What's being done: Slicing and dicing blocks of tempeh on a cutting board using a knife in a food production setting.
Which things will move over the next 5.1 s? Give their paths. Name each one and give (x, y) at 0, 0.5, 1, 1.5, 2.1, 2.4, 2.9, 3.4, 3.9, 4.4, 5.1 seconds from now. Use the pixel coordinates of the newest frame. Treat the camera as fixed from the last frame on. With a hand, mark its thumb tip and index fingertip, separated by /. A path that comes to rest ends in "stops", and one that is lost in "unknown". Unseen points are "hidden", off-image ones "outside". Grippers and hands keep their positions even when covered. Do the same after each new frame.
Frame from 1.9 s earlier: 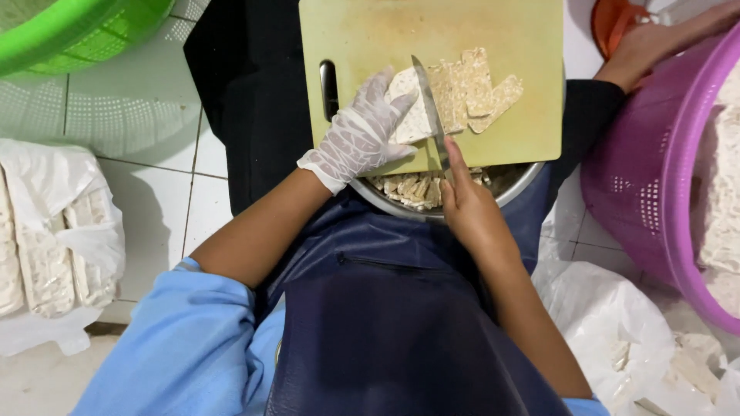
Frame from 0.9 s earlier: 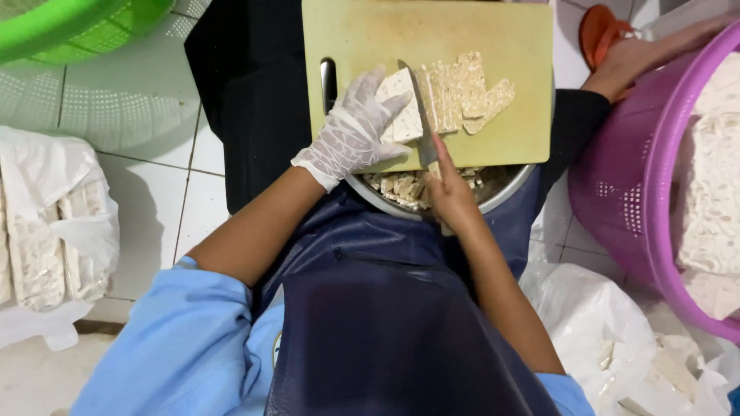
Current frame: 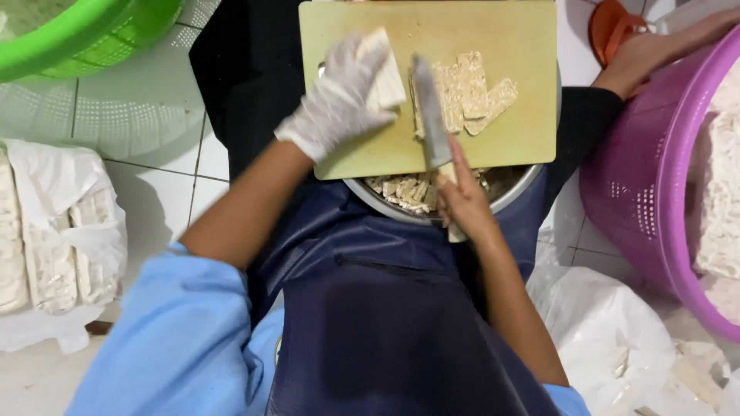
kitchen knife with cream handle: (436, 139) (522, 154) (519, 162) (529, 163) (507, 152) (491, 140) (526, 149) (557, 153) (568, 164) (564, 157) (561, 156)
white tempeh block: (379, 72) (441, 77) stops
stack of tempeh slices: (446, 97) (442, 114) (423, 113) (437, 114) (449, 97) (445, 90) (451, 113) (441, 114) stops
thin tempeh slice: (472, 84) (472, 84) (472, 84) (472, 84) (472, 84) (472, 84) (472, 84) (463, 99) (467, 106) (481, 80) (510, 64)
thin tempeh slice: (494, 105) (494, 105) (494, 105) (494, 105) (494, 105) (494, 105) (494, 105) (494, 105) (481, 113) (488, 87) (520, 73)
left hand: (393, 121)/(391, 43) (483, 109)/(471, 82) (396, 105)/(428, 94) (413, 118)/(459, 96) (462, 128)/(452, 80) (448, 117)/(442, 83) (457, 144)/(471, 104) (486, 73)/(497, 72) (496, 95)/(508, 87) (469, 93)/(469, 70) (500, 87)/(497, 68)
right hand: (440, 177)/(457, 136) (509, 191)/(538, 159) (507, 197)/(535, 165) (514, 192)/(539, 164) (497, 193)/(519, 157) (479, 187)/(497, 150) (508, 189)/(536, 152) (535, 198)/(567, 163) (543, 202)/(575, 173) (542, 198)/(567, 169) (540, 198)/(563, 168)

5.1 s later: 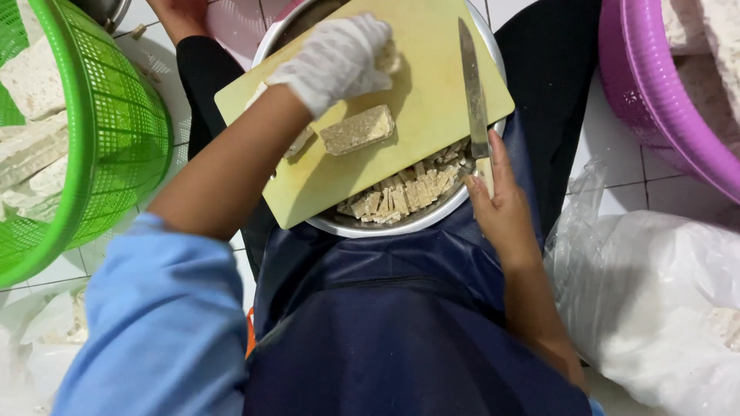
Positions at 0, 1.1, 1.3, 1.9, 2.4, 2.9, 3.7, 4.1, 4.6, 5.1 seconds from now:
kitchen knife with cream handle: (478, 122) (432, 147) (439, 147) (439, 146) (432, 144) (426, 145) (412, 144) (393, 138) (394, 133) (391, 141)
stack of tempeh slices: (357, 129) (384, 119) (385, 119) (375, 125) (375, 126) (381, 125) (380, 118) (383, 119) (387, 117) (393, 113)
left hand: (385, 84)/(378, 66) (389, 144)/(391, 84) (403, 140)/(392, 81) (378, 164)/(369, 83) (375, 150)/(364, 84) (403, 138)/(374, 122) (395, 148)/(370, 90) (394, 138)/(370, 113) (389, 144)/(363, 120) (388, 142)/(369, 111)
right hand: (471, 178)/(492, 132) (437, 191)/(441, 144) (438, 193)/(446, 141) (438, 189)/(450, 139) (432, 187)/(444, 139) (427, 188)/(435, 143) (428, 195)/(434, 162) (411, 192)/(416, 154) (409, 181)/(415, 153) (398, 184)/(402, 155)

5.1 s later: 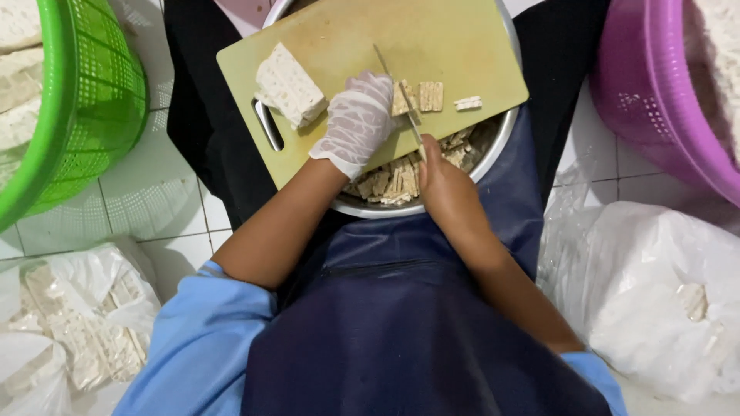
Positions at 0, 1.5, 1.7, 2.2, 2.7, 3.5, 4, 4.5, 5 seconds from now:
kitchen knife with cream handle: (414, 125) (390, 122) (389, 123) (384, 119) (376, 119) (372, 132) (369, 128) (367, 131) (391, 171)
stack of tempeh slices: (406, 99) (413, 95) (413, 93) (416, 87) (405, 95) stops
left hand: (401, 128)/(383, 96) (376, 136)/(359, 109) (377, 137)/(361, 107) (386, 142)/(362, 87) (353, 112)/(344, 99) (354, 111)/(348, 107) (348, 108)/(344, 111) (344, 112)/(343, 115) (345, 112)/(340, 109)
right hand: (420, 169)/(422, 140) (407, 173)/(410, 142) (399, 170)/(403, 142) (393, 167)/(397, 138) (389, 174)/(393, 140) (379, 174)/(381, 145) (383, 175)/(383, 145) (381, 179)/(386, 147) (406, 200)/(403, 172)

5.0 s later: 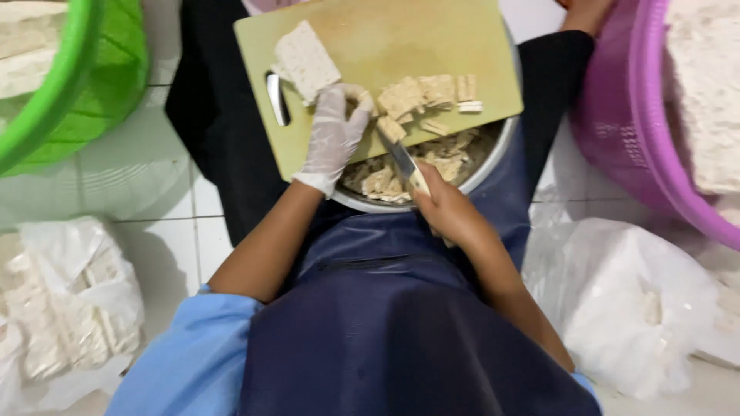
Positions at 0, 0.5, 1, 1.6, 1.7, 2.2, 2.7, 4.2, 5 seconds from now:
kitchen knife with cream handle: (405, 164) (518, 118) (486, 161) (536, 183) (522, 200) (497, 159) (490, 160) (425, 119) (432, 116)
white tempeh block: (306, 61) (306, 61) (306, 61) (306, 61) (306, 61) (306, 61) (306, 61) (396, 108) (392, 110)
stack of tempeh slices: (416, 97) (400, 107) (408, 175) (433, 170) (433, 170) (433, 170) (433, 170) hidden hidden
left hand: (371, 101)/(366, 98) (413, 106)/(411, 64) (431, 174)/(442, 147) (423, 197)/(436, 176) (415, 189)/(415, 176) (393, 189)/(396, 172) (370, 136)/(406, 115) (421, 149)/(400, 95) (411, 152)/(395, 95)
right hand: (417, 192)/(416, 166) (526, 154)/(529, 125) (511, 193)/(499, 167) (562, 219)/(546, 187) (557, 227)/(533, 200) (527, 181)/(506, 166) (517, 172)/(489, 159) (439, 164)/(439, 135) (441, 161)/(444, 141)

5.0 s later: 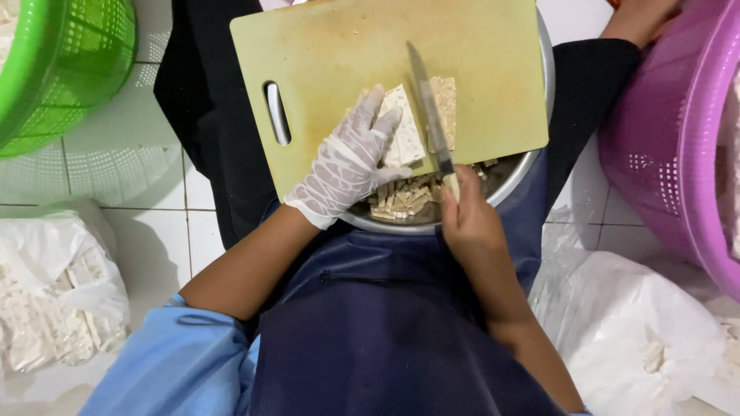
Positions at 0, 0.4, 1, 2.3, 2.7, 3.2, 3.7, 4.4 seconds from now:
kitchen knife with cream handle: (438, 139) (419, 140) (418, 142) (407, 136) (403, 133) (402, 140) (406, 140) (397, 137)
white tempeh block: (394, 127) (395, 124) (392, 126) (381, 125) (379, 122) (376, 126) (373, 131) (370, 126)
left hand: (411, 175)/(398, 110) (408, 173)/(397, 110) (407, 174)/(393, 117) (379, 146)/(371, 106) (385, 146)/(374, 104) (377, 136)/(368, 102) (371, 131)/(368, 106) (370, 127)/(367, 103)
right hand: (443, 191)/(449, 167) (426, 192)/(434, 167) (424, 193)/(433, 169) (420, 192)/(428, 165) (407, 186)/(411, 158) (414, 192)/(423, 165) (414, 185)/(420, 158) (405, 183)/(412, 160)

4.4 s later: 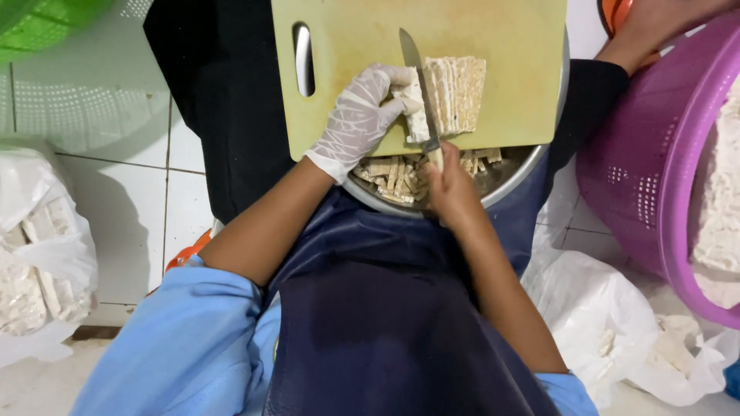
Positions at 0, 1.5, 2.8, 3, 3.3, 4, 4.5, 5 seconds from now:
kitchen knife with cream handle: (429, 122) (452, 157) (431, 126) (434, 125) (436, 137) (427, 135) (513, 201) (507, 199)
white tempeh block: (412, 106) (420, 106) (418, 109) (419, 109) (420, 111) (413, 116) (419, 114) (443, 105)
left hand: (412, 107)/(413, 83) (415, 99)/(419, 87) (424, 103)/(416, 109) (422, 110)/(415, 110) (421, 108)/(415, 111) (418, 114)/(416, 103) (422, 114)/(397, 106) (467, 98)/(440, 85)
right hand: (431, 169)/(438, 148) (457, 207)/(462, 182) (427, 165)/(438, 144) (434, 169)/(441, 146) (440, 179)/(443, 159) (423, 177)/(431, 159) (516, 250)/(513, 221) (513, 229)/(504, 210)

